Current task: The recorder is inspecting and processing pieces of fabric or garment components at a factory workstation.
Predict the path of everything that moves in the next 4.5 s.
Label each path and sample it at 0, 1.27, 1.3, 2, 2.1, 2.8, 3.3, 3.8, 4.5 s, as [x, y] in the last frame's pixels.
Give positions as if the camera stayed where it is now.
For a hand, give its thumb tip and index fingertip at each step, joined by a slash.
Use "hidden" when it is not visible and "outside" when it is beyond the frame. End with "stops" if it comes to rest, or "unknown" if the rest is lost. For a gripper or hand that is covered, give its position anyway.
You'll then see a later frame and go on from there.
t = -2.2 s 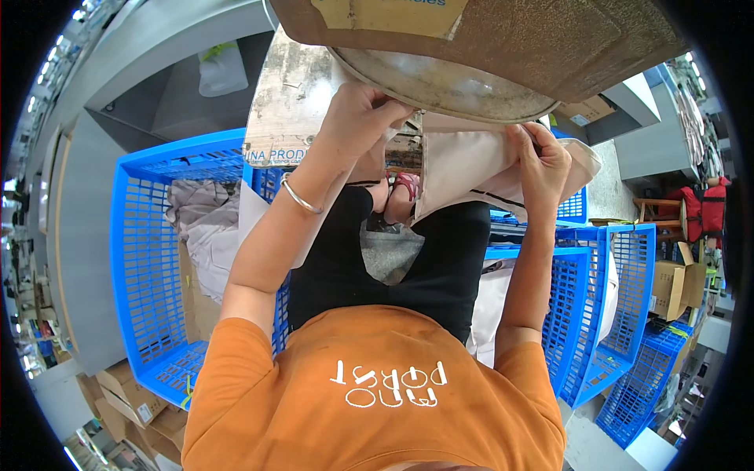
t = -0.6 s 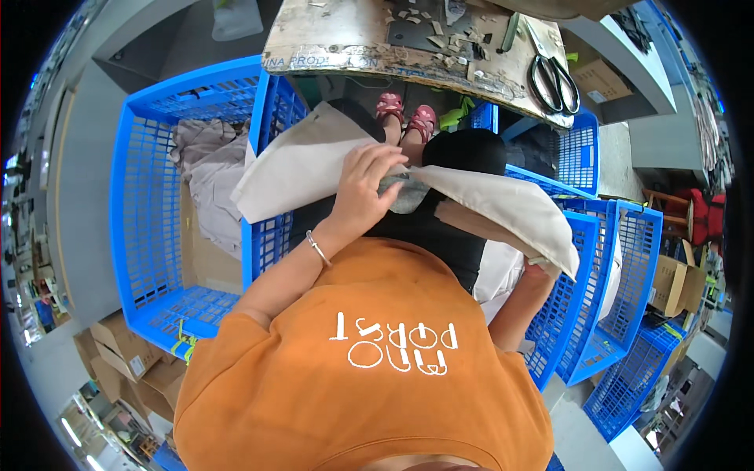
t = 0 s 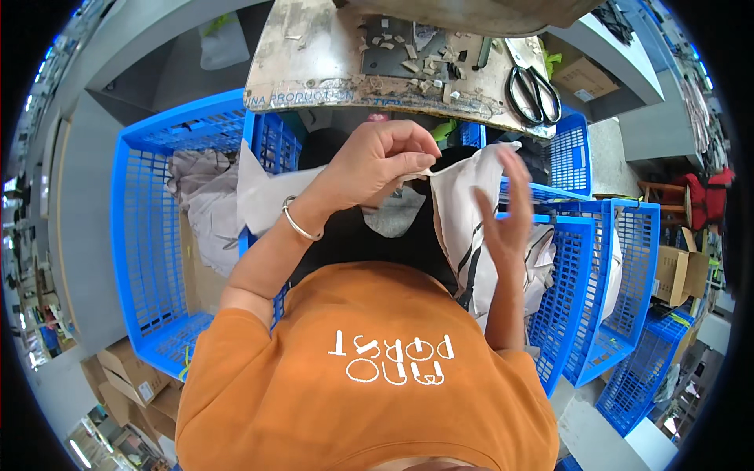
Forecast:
beige fabric panel: [469, 218] [461, 130] [461, 131] [538, 199] [561, 236] hidden hidden hidden hidden
beige fabric panel: [277, 194] [360, 109] [361, 109] [278, 171] [293, 182] [350, 226] [437, 235] [447, 221] [463, 122]
beige fabric panel: hidden hidden hidden [242, 164] [242, 164] [249, 178] [272, 170] [285, 183] [379, 140]
left hand: [433, 157]/[436, 158] [411, 58]/[417, 54] [410, 57]/[416, 52] [401, 107]/[403, 108] [436, 151]/[435, 149] [477, 293]/[483, 291] [319, 210]/[324, 188] [381, 176]/[385, 165] [404, 72]/[409, 73]
right hand: [482, 188]/[498, 157] [465, 69]/[460, 64] [466, 68]/[460, 64] [587, 171]/[589, 168] [608, 212]/[613, 214] [373, 204]/[364, 207] [492, 204]/[488, 201] [419, 202]/[438, 154] [454, 76]/[448, 85]

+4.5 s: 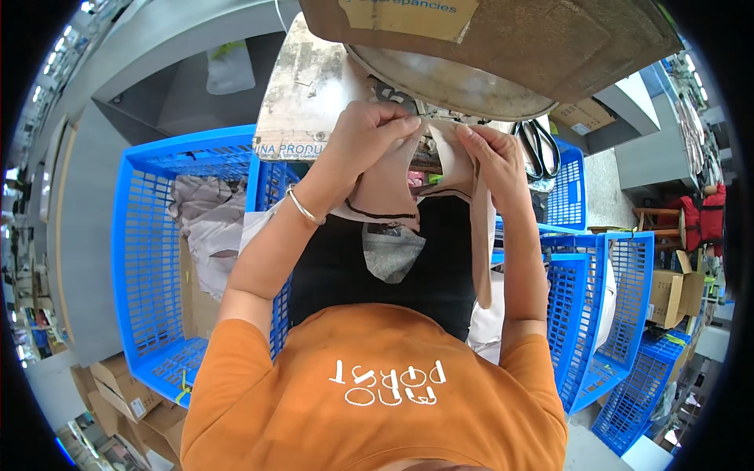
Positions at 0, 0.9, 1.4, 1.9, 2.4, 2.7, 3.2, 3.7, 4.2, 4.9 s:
beige fabric panel: [465, 177] [471, 183] [510, 308] hidden hidden hidden hidden hidden hidden hidden
beige fabric panel: [383, 188] [393, 164] [329, 211] [440, 209] [481, 190] [477, 173] [471, 169] [544, 231] hidden hidden
beige fabric panel: hidden hidden [245, 231] [277, 240] [295, 207] [368, 172] [367, 167] [287, 195] [370, 233] [464, 181]
beige fabric panel: hidden hidden hidden [241, 202] [241, 202] [241, 202] [241, 202] [241, 202] [250, 215] [374, 227]
left hand: [411, 127]/[415, 127] [392, 93]/[395, 88] [464, 177]/[459, 174] [498, 262]/[500, 247] [416, 160]/[410, 156] [403, 120]/[401, 118] [409, 104]/[414, 90] [394, 145]/[394, 144] [510, 252]/[502, 249] [406, 155]/[406, 147]
right hand: [460, 132]/[452, 139] [485, 117]/[473, 121] [571, 241]/[577, 232] [416, 203]/[428, 186] [473, 146]/[478, 141] [465, 129]/[468, 124] [466, 117]/[471, 110] [596, 230]/[599, 226] [413, 249]/[407, 226] [496, 154]/[499, 149]

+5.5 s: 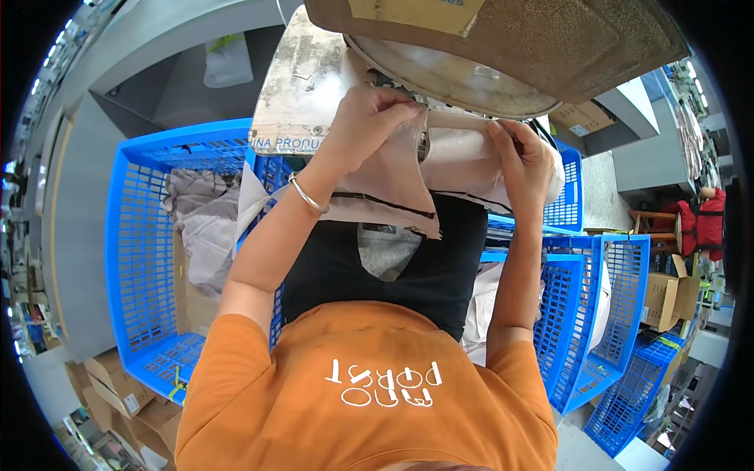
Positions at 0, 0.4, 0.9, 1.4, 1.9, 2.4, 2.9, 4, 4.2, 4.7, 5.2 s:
beige fabric panel: [474, 159] [478, 157] [534, 278] hidden hidden hidden hidden hidden hidden hidden hidden
beige fabric panel: [389, 183] [397, 165] [325, 196] [499, 250] [485, 171] [485, 163] [527, 205] hidden hidden hidden hidden
beige fabric panel: [250, 198] [250, 198] [250, 198] [280, 203] [382, 170] [370, 159] [363, 168] [463, 195] [481, 188] [477, 158] [475, 157]
beige fabric panel: hidden hidden hidden hidden [241, 182] [241, 182] [241, 182] [285, 208] [296, 205] [384, 177] [388, 168]
left hand: [414, 107]/[418, 108] [393, 73]/[402, 68] [455, 180]/[453, 176] [442, 223]/[443, 194] [406, 134]/[401, 127] [396, 110]/[403, 95] [380, 123]/[380, 117] [403, 207]/[408, 181] [404, 188]/[412, 171] [414, 115]/[418, 119] [410, 105]/[421, 100]
right hand: [493, 127]/[498, 123] [512, 127]/[515, 124] [588, 256]/[597, 246] [432, 211]/[433, 196] [512, 141]/[516, 135] [500, 127]/[504, 126] [574, 206]/[579, 201] [496, 191]/[499, 189] [513, 173]/[516, 171] [501, 140]/[504, 137] [506, 127]/[506, 126]

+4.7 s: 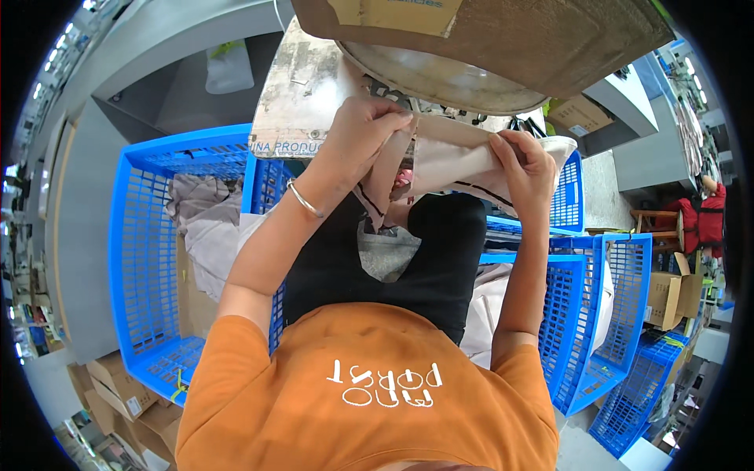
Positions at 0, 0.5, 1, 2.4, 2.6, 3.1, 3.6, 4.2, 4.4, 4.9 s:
beige fabric panel: [474, 159] [471, 157] [518, 197] hidden hidden hidden hidden hidden hidden hidden
beige fabric panel: [381, 179] [384, 169] [353, 159] [468, 212] [470, 188] [473, 164] [472, 162] [542, 273] hidden hidden
beige fabric panel: [247, 230] [247, 230] [247, 230] [295, 242] [327, 238] [347, 191] [351, 183] [306, 220] [334, 228] [403, 246]
beige fabric panel: hidden hidden hidden hidden hidden hidden hidden [226, 256] [232, 248] [266, 241]
left hand: [409, 117]/[413, 122] [405, 107]/[416, 102] [352, 92]/[354, 92] [397, 197]/[392, 190] [393, 160]/[392, 159] [407, 116]/[408, 115] [411, 106]/[415, 103] [435, 176]/[431, 177] [471, 212]/[467, 214] [423, 274]/[419, 262]
right hand: [496, 139]/[499, 137] [500, 127]/[501, 126] [565, 198]/[567, 195] [506, 176]/[507, 169] [513, 165]/[514, 158] [510, 138]/[512, 135] [510, 136]/[513, 134] [602, 260]/[609, 256] [494, 257]/[484, 245] [444, 225]/[440, 217]

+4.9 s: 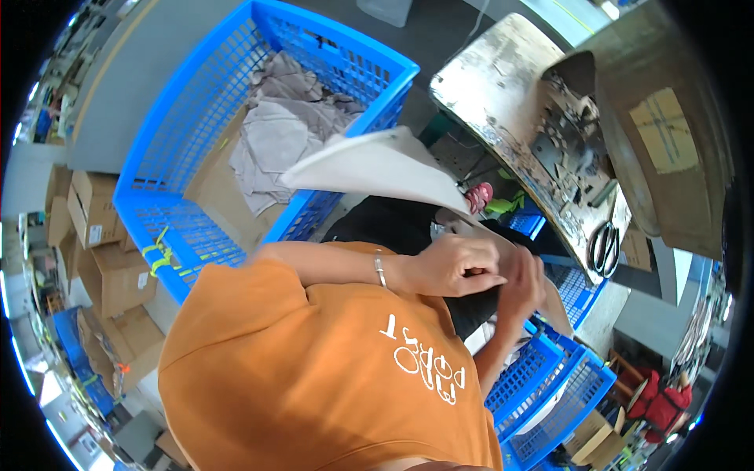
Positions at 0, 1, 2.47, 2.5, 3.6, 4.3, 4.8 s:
beige fabric panel: [509, 257] [575, 245] [490, 349] [490, 349] hidden hidden hidden
beige fabric panel: [371, 167] [494, 209] [462, 194] [467, 200] [569, 240] [569, 231] [578, 301]
beige fabric panel: hidden [382, 137] [398, 126] [398, 126] [472, 197] [475, 193] [469, 207]
left hand: [486, 285]/[489, 274] [545, 180]/[540, 176] [550, 267]/[545, 262] [549, 282]/[544, 277] [544, 168]/[543, 168] [542, 145]/[546, 147] [535, 184]/[538, 181]
right hand: [517, 258]/[518, 250] [586, 230]/[589, 230] [532, 304]/[548, 297] [504, 290]/[520, 278] [592, 223]/[593, 221] [593, 205]/[594, 201] [597, 316]/[598, 318]

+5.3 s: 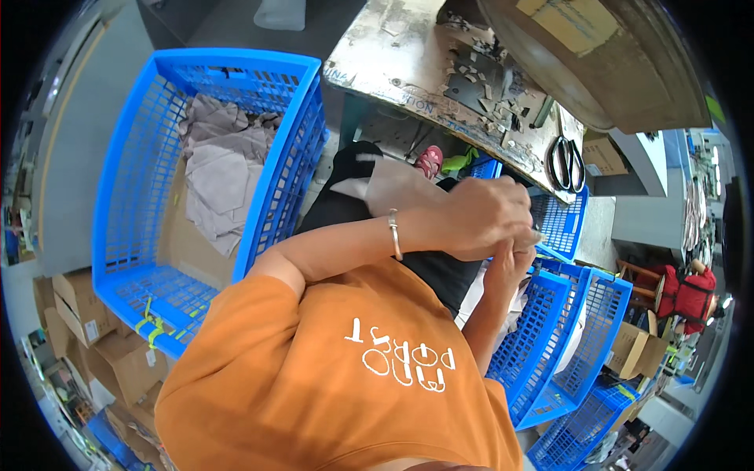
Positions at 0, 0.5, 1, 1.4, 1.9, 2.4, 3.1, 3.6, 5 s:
beige fabric panel: [406, 192] [515, 212] [531, 182] [526, 178] [556, 270] hidden hidden hidden hidden
beige fabric panel: hidden hidden hidden hidden hidden [227, 190] [227, 190] [222, 191] [245, 257]
left hand: [518, 238]/[522, 225] [459, 150]/[467, 150] [483, 99]/[477, 104] [492, 86]/[487, 94] [399, 172]/[400, 169] [266, 201]/[266, 200] [278, 187]/[267, 176] [209, 200]/[194, 199] [235, 322]/[234, 325]
right hand: [500, 226]/[496, 226] [595, 228]/[583, 219] [606, 189]/[600, 188] [609, 188]/[605, 187] [609, 299]/[607, 302] [407, 200]/[404, 185] [276, 141]/[284, 141] stops

